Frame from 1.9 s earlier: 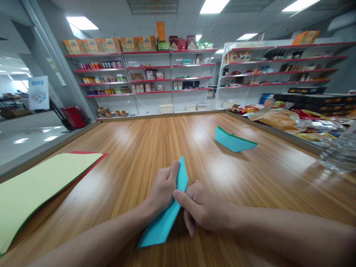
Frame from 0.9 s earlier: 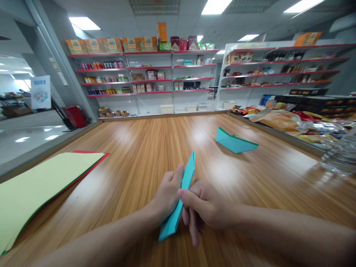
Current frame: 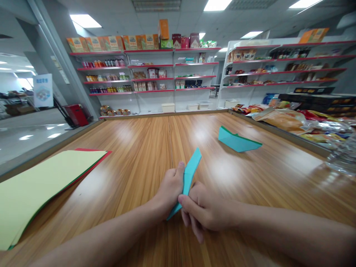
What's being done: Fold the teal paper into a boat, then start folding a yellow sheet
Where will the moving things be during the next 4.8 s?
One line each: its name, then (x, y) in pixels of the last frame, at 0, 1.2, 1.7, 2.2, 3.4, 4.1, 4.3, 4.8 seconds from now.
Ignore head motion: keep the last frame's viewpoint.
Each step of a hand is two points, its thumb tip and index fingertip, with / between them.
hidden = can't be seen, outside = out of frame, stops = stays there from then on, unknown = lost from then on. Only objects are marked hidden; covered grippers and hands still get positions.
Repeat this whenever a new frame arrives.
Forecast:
teal paper boat: (186, 186) (170, 159) (183, 189) (182, 190) (177, 199) stops
left hand: (186, 160)/(181, 182) (172, 157)/(170, 172) (192, 172)/(191, 186) (190, 175)/(182, 187) (192, 173)/(179, 185) (192, 174)/(179, 186) (191, 171)/(182, 186) (190, 170)/(184, 187)
right hand: (176, 198)/(191, 231) (178, 180)/(191, 205) (188, 170)/(192, 177) (195, 156)/(200, 172) (189, 168)/(198, 182) (193, 158)/(203, 179) (191, 161)/(196, 181) (187, 172)/(200, 190)

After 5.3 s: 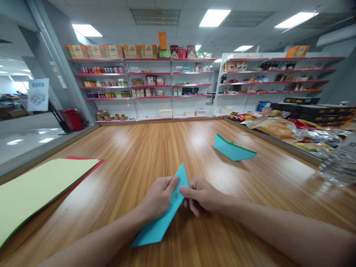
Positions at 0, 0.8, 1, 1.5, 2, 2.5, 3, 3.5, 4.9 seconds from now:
teal paper boat: (169, 211) (176, 194) (176, 193) (178, 186) (176, 181) (175, 179) (171, 172) (166, 168) (154, 167)
left hand: (181, 177)/(177, 196) (181, 178)/(179, 194) (180, 176)/(177, 194) (180, 178)/(179, 192) (176, 178)/(172, 192) (179, 182)/(172, 216) (178, 177)/(178, 202) (174, 173)/(173, 199) (173, 174)/(169, 190)
right hand: (180, 186)/(188, 208) (179, 185)/(190, 211) (182, 182)/(188, 206) (181, 187)/(194, 210) (176, 190)/(187, 213) (178, 191)/(194, 207) (177, 189)/(181, 213) (172, 195)/(185, 219) (179, 196)/(175, 186)

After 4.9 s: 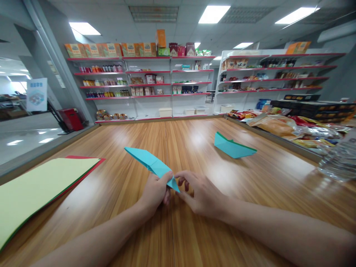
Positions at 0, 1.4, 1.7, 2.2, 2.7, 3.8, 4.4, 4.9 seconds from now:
teal paper boat: (154, 165) (172, 189) (177, 195) (176, 203) (173, 210) (166, 217) (160, 221) (160, 226)
left hand: (174, 171)/(170, 187) (177, 169)/(175, 188) (186, 173)/(182, 195) (185, 179)/(181, 202) (186, 183)/(178, 204) (182, 183)/(176, 203) (182, 182)/(172, 201) (182, 196)/(177, 210)
right hand: (179, 193)/(175, 183) (176, 215)/(175, 214) (172, 222)/(173, 222) (177, 210)/(178, 214) (178, 204)/(181, 208) (181, 205)/(184, 205) (185, 194)/(181, 201) (185, 204)/(182, 215)

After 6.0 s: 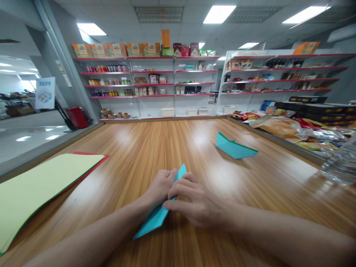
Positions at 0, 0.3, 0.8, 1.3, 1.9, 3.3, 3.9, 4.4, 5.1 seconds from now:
teal paper boat: (165, 203) (173, 191) (173, 178) (177, 177) (179, 167) (174, 177) (172, 162) (172, 161) (170, 164)
stack of teal and green paper boats: (235, 148) (235, 148) (235, 148) (235, 148) (235, 148) (235, 148) (235, 148) (228, 145) (185, 157)
left hand: (184, 171)/(178, 187) (184, 170)/(180, 188) (174, 164)/(171, 178) (177, 170)/(170, 179) (184, 177)/(185, 164) (175, 171)/(175, 181) (168, 158)/(173, 164) (176, 163)/(174, 157) (174, 166)/(173, 154)
right hand: (176, 203)/(167, 208) (179, 201)/(173, 205) (178, 196)/(177, 199) (179, 179)/(178, 184) (184, 170)/(178, 163) (184, 171)/(186, 187) (193, 159)/(186, 164) (227, 148)/(232, 144) (188, 160)/(183, 159)

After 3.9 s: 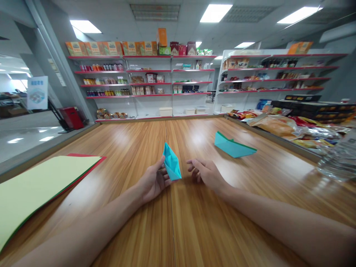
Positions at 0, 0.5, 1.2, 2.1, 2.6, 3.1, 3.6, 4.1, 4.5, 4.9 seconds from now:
teal paper boat: (172, 163) (172, 161) (169, 165) (171, 166) (168, 165) (167, 165) (168, 164) (170, 165) (173, 176) (178, 184)
stack of teal and green paper boats: (234, 147) (228, 144) (186, 158) (189, 160) (188, 163) (188, 162) (188, 163) (188, 163) (191, 176) (194, 184)
left hand: (167, 159)/(172, 165) (176, 163)/(174, 158) (174, 167)/(173, 155) (175, 166)/(173, 155) (174, 166)/(171, 163) (173, 166)/(172, 164) (172, 164)/(170, 162) (174, 166)/(173, 163) (171, 164)/(172, 154) (175, 173)/(172, 158)
right hand: (193, 159)/(186, 164) (226, 148)/(232, 143) (188, 161)/(183, 160) (191, 166)/(186, 165) (190, 168)/(186, 172) (190, 169)/(187, 174) (190, 170)/(188, 176) (196, 164)/(188, 175) (187, 184)/(184, 170) (189, 191)/(184, 185)

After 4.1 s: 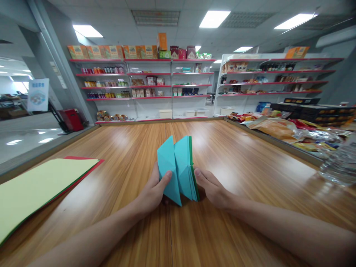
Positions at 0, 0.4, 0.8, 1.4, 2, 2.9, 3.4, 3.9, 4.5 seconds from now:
teal paper boat: (169, 170) (171, 181) (176, 189) (179, 194) (177, 202) (167, 204) (172, 211) (164, 202) (176, 177)
stack of teal and green paper boats: (186, 168) (190, 182) (192, 191) (193, 196) (192, 202) (181, 188) (181, 188) (170, 180) (177, 168)
left hand: (172, 170)/(172, 167) (169, 169)/(171, 158) (173, 178)/(170, 162) (173, 177)/(174, 161) (172, 180)/(176, 164) (178, 172)/(180, 183) (181, 179)/(181, 187) (171, 169)/(182, 183) (166, 162)/(172, 165)
right hand: (194, 169)/(186, 180) (186, 190)/(182, 175) (188, 197)/(182, 191) (187, 205)/(182, 194) (186, 208)/(185, 198) (183, 181)/(185, 181) (183, 180)/(188, 192) (189, 169)/(184, 164) (198, 156)/(194, 164)

